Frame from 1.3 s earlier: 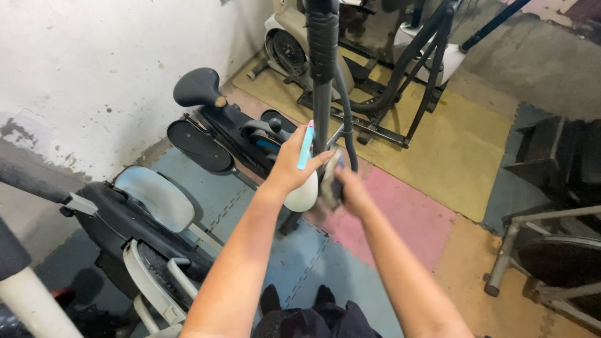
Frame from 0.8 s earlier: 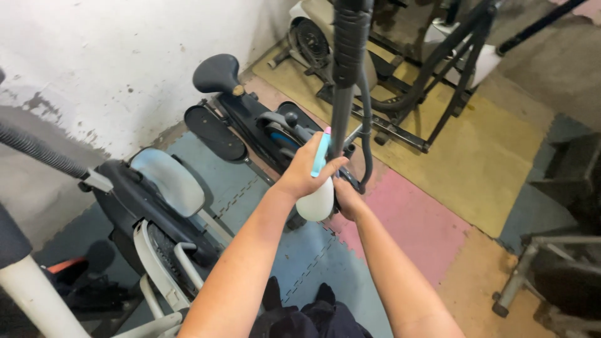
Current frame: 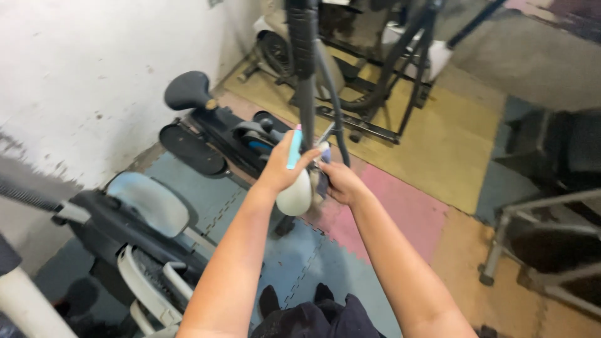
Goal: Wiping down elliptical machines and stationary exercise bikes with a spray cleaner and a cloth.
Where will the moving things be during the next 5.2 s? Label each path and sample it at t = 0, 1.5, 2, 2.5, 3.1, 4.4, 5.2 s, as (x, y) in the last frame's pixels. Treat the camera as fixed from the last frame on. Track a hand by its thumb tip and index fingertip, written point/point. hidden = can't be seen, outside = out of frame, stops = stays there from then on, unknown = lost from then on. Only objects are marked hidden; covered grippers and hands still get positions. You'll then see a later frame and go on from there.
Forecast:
white spray bottle with blue trigger: (295, 183) (333, 293) outside outside outside outside outside
beige and gray cleaning cloth: (320, 177) (385, 274) outside outside outside outside outside
left hand: (318, 152)/(308, 133) (357, 296)/(365, 270) outside outside outside outside outside
right hand: (321, 162)/(315, 164) (378, 277)/(379, 267) outside outside outside outside outside

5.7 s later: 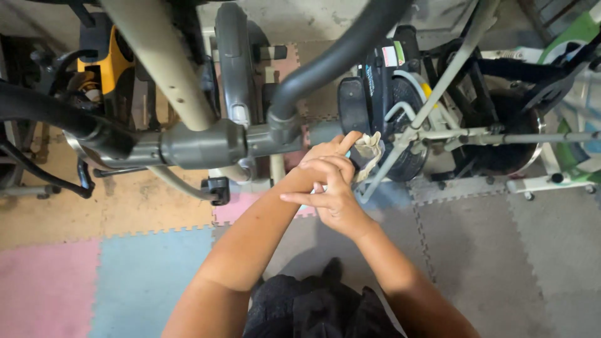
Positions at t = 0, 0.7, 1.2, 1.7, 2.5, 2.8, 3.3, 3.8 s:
white spray bottle with blue trigger: (319, 183) (362, 213) (368, 211) (359, 214) (377, 220) (393, 236) (390, 244) (384, 269)
beige and gray cleaning cloth: (366, 154) (409, 184) (408, 196) (404, 200) (412, 211) (432, 221) (427, 229) (421, 258)
left hand: (347, 163)/(356, 137) (392, 192)/(399, 185) (391, 207)/(404, 170) (381, 210)/(401, 173) (397, 211)/(406, 176) (413, 226)/(413, 211) (410, 238)/(416, 218) (404, 266)/(406, 260)
right hand: (317, 188)/(285, 195) (362, 217)/(365, 212) (409, 184)/(402, 182) (413, 194)/(423, 196) (416, 202)/(410, 200) (444, 215)/(430, 209) (429, 228)/(421, 220) (425, 256)/(419, 248)

